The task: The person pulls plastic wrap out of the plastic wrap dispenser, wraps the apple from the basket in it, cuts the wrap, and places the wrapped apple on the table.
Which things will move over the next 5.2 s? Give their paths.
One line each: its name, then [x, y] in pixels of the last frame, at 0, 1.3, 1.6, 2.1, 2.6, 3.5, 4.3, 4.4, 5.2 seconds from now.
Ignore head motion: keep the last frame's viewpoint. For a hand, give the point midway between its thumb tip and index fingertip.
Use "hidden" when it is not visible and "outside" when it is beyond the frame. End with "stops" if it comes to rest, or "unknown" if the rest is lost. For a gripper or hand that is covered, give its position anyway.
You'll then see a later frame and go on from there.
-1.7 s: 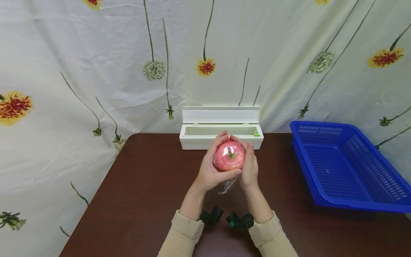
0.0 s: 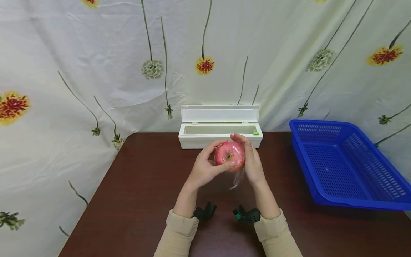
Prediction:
red apple in clear plastic wrap: [229, 156] [229, 151] [229, 152] [227, 150] [225, 146] [224, 144] [228, 151] stops
left hand: [222, 153] [220, 152] [219, 152] [217, 150] [215, 145] [212, 145] [216, 152] stops
right hand: [231, 137] [223, 149] [221, 151] [220, 148] [222, 141] [220, 142] [223, 150] stops

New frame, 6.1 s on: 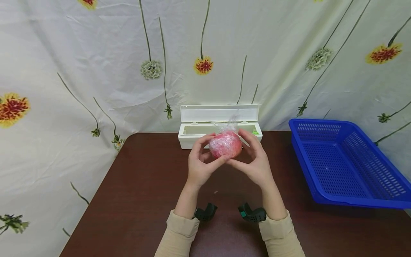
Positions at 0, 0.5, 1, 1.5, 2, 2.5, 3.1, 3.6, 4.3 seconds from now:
red apple in clear plastic wrap: [226, 145] [227, 144] [230, 144] [233, 146] [234, 149] [229, 155] [228, 155] [229, 152] [230, 149]
right hand: [226, 145] [228, 142] [229, 141] [230, 143] [228, 147] [221, 154] [218, 156] [221, 152] [224, 149]

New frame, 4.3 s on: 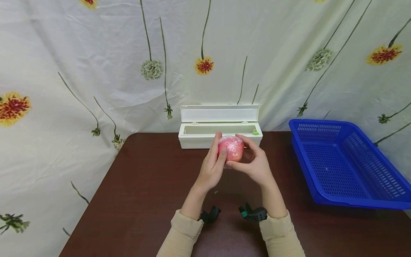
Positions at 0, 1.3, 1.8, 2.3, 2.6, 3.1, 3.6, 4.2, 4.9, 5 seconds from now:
red apple in clear plastic wrap: [231, 149] [229, 148] [228, 147] [224, 145] [224, 145] [227, 146] [226, 149] [226, 153] [224, 160] [224, 160]
left hand: [215, 141] [216, 141] [213, 141] [208, 137] [207, 137] [209, 143] [210, 151] [210, 155] [209, 162] [209, 163]
right hand: [224, 149] [224, 147] [224, 146] [222, 146] [223, 149] [224, 148] [224, 150] [224, 153] [221, 159] [221, 160]

